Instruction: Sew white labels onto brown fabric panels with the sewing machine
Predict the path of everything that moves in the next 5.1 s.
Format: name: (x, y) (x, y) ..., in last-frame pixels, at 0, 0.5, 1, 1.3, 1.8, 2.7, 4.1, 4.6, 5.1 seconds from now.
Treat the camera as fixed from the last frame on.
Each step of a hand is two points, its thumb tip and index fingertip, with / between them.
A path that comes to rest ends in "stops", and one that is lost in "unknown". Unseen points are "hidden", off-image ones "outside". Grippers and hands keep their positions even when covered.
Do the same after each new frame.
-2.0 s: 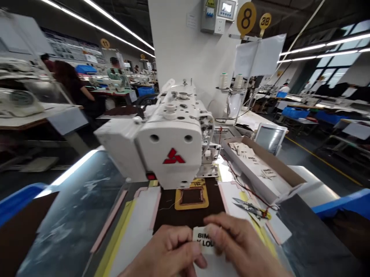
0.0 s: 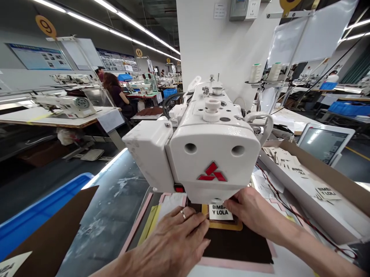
left hand: (204, 240)/(214, 224) (206, 248)/(217, 220) (204, 249)/(218, 221) (202, 240)/(212, 212) (203, 241)/(213, 207) (204, 236)/(212, 212) (197, 261)/(210, 221) (197, 259)/(206, 223) (194, 257)/(204, 222)
right hand: (226, 201)/(229, 211) (231, 201)/(229, 208) (226, 216)/(218, 216) (221, 216)/(218, 219) (221, 216)/(213, 214) (221, 215)/(215, 218) (221, 248)/(208, 215) (221, 246)/(209, 217) (219, 245)/(209, 214)

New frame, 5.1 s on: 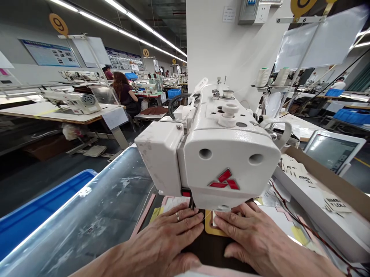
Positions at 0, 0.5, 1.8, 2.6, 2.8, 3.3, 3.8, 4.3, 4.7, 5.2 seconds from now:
white BIMBA Y LOLA label: (220, 219) (220, 218) (222, 218) (221, 218) (221, 218) (220, 218) (220, 219) (220, 218) (221, 219) (219, 210)
left hand: (198, 265)/(208, 228) (200, 264)/(207, 224) (197, 262)/(208, 225) (196, 261)/(207, 224) (195, 260)/(207, 224) (195, 258)/(206, 223) (196, 260)/(206, 224) (195, 259)/(207, 225) (195, 260)/(208, 227) (199, 236)/(208, 211)
right hand: (224, 253)/(213, 219) (223, 255)/(213, 221) (225, 246)/(215, 223) (226, 242)/(213, 225) (226, 242)/(213, 222) (227, 241)/(214, 224) (226, 240)/(213, 224) (225, 240)/(213, 223) (225, 242)/(212, 226) (227, 222)/(219, 219)

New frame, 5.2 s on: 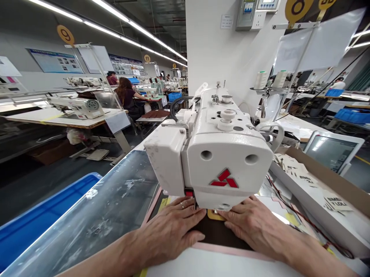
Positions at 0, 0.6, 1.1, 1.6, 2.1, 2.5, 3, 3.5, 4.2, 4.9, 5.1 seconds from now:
white BIMBA Y LOLA label: (221, 210) (221, 209) (211, 213) (205, 217) (215, 216) (205, 215) (204, 215) (213, 214) stops
left hand: (202, 235)/(210, 212) (199, 233)/(207, 211) (182, 245)/(195, 221) (189, 248)/(198, 221) (210, 265)/(214, 225) (190, 241)/(201, 211) (195, 243)/(200, 216) (204, 245)/(213, 222) (207, 254)/(220, 221) (199, 254)/(216, 221) (199, 254)/(217, 220)
right hand: (228, 222)/(221, 219) (228, 220)/(221, 218) (246, 240)/(232, 226) (229, 255)/(219, 237) (215, 254)/(211, 226) (217, 253)/(212, 227) (217, 254)/(211, 227) (214, 253)/(212, 224) (220, 247)/(218, 231) (218, 253)/(214, 231) (230, 255)/(224, 233)

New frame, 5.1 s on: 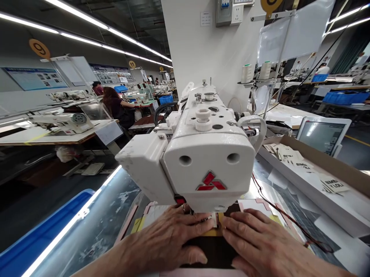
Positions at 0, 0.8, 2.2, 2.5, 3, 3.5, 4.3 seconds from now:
left hand: (201, 262)/(216, 223) (202, 261)/(217, 223) (201, 220)/(206, 226) (198, 224)/(201, 233) (181, 231)/(185, 227) (202, 255)/(217, 222) (197, 254)/(214, 222)
right hand: (231, 259)/(224, 236) (253, 257)/(242, 240) (226, 239)/(218, 233) (226, 248)/(219, 243) (226, 247)/(218, 238) (217, 257)/(217, 229) (246, 253)/(238, 230)

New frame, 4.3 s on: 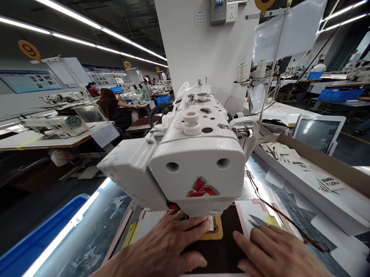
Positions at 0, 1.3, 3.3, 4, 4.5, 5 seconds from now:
white BIMBA Y LOLA label: (205, 223) hidden hidden hidden (127, 208) (127, 208)
brown fabric panel: (208, 245) (208, 245) hidden hidden (118, 218) (118, 218)
left hand: (194, 259)/(211, 226) (194, 234)/(204, 221) unknown
right hand: (244, 258)/(235, 234) (259, 242)/(254, 234) unknown

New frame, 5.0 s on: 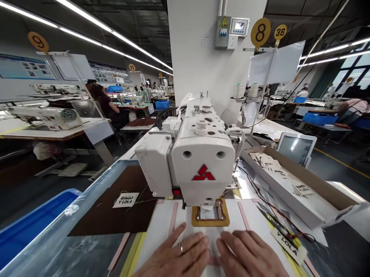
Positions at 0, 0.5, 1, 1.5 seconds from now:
left hand: outside/(214, 251) (203, 276)/(213, 226) outside/(210, 226) outside/(208, 226)
right hand: (226, 255)/(217, 243) (227, 256)/(217, 235) (222, 252)/(213, 227) (210, 245)/(203, 226)

